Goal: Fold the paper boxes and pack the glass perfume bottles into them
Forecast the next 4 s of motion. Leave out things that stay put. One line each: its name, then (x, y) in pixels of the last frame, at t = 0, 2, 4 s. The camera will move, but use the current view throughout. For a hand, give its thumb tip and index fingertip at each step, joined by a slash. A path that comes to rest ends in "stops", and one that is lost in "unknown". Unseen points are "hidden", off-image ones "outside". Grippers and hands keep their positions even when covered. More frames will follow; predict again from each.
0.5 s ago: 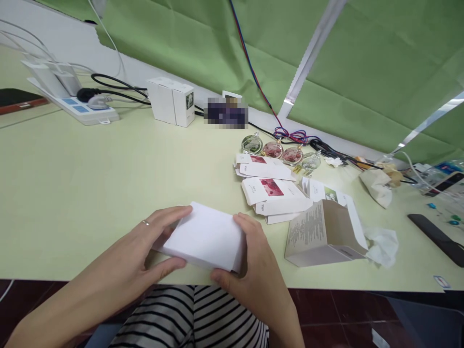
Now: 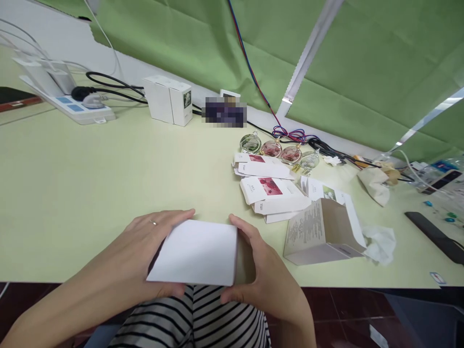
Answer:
white cardboard box liner: (196, 253) hidden (344, 248)
white perfume box with printed text: (321, 234) (323, 234) (352, 262)
right hand: (213, 301)/(227, 220) (303, 257)/(321, 198) unknown

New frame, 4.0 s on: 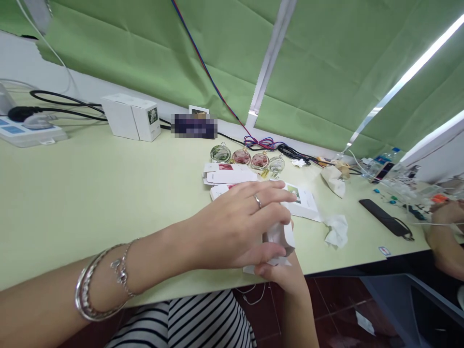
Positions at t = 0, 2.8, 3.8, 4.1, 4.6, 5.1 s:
white cardboard box liner: (276, 237) (58, 177) stops
white perfume box with printed text: (279, 246) (66, 199) stops
pale green glass perfume bottle: (220, 154) (207, 144) (181, 238) stops
silver spray nozzle: hidden hidden hidden (216, 161) (166, 222) (162, 224)
left hand: (285, 247)/(284, 230) (127, 257)/(111, 218) (160, 241)/(171, 227) (160, 242)/(171, 227) (163, 241)/(175, 225) (162, 242)/(175, 227)

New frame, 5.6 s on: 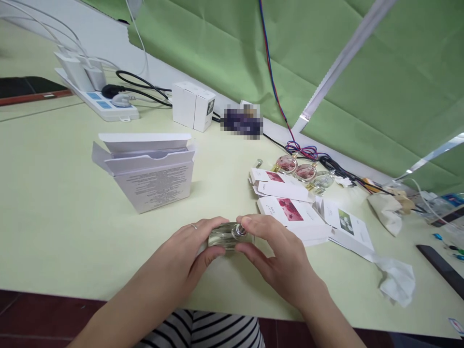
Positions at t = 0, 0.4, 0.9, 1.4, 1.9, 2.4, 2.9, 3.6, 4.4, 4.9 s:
pale green glass perfume bottle: (228, 237) (229, 237) (231, 238) (229, 238) (230, 239) (230, 239) (230, 239) (232, 238) (233, 240) (234, 245)
small clear perfume cap: (259, 162) (259, 162) (259, 162) (259, 162) (259, 162) (259, 162) (259, 162) (259, 152) (241, 229) (246, 234)
right hand: (241, 244)/(236, 227) (245, 241)/(237, 228) (244, 244)/(240, 221) (243, 229)/(237, 221) (245, 232)/(239, 226) (245, 232)/(239, 225) (244, 234)/(237, 226) (251, 147)/(253, 143) (235, 259)/(236, 220) (249, 250)/(243, 223)

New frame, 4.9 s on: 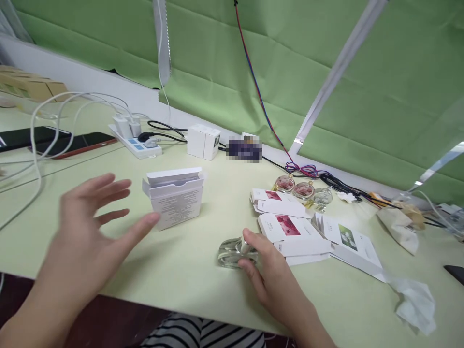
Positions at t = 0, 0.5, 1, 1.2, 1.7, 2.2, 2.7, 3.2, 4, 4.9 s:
white cardboard box liner: (175, 186) (237, 231) (237, 239) (237, 243) (237, 256) (236, 247) (236, 236) (248, 237) hidden hidden
white perfume box with printed text: (176, 203) (236, 241) (236, 248) (239, 250) (239, 249) (241, 248) (241, 245) (245, 244) (249, 247) (239, 245)
pale green glass perfume bottle: (235, 253) (329, 235) (237, 232) (237, 230) (239, 235) (239, 235) hidden hidden hidden hidden
small clear perfume cap: (245, 245) (248, 237) (254, 224) (257, 216) (252, 231) (248, 235) hidden hidden hidden hidden

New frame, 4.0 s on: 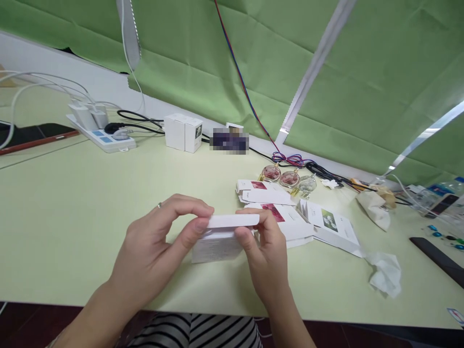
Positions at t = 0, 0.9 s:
left hand: (201, 218)/(206, 213) (172, 244)/(185, 220)
right hand: (238, 223)/(242, 219) (234, 246)/(228, 229)

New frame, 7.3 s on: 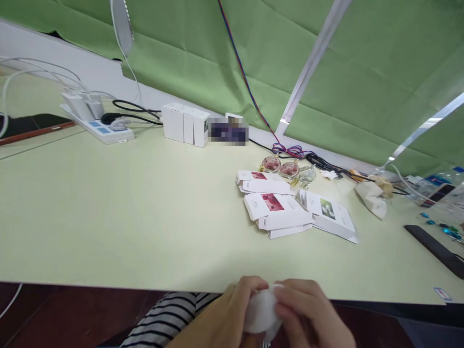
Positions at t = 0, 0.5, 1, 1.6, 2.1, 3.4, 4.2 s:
white box with pink rose picture: (263, 179) (263, 179) (263, 179) (264, 180) (187, 241) (194, 248) (194, 247)

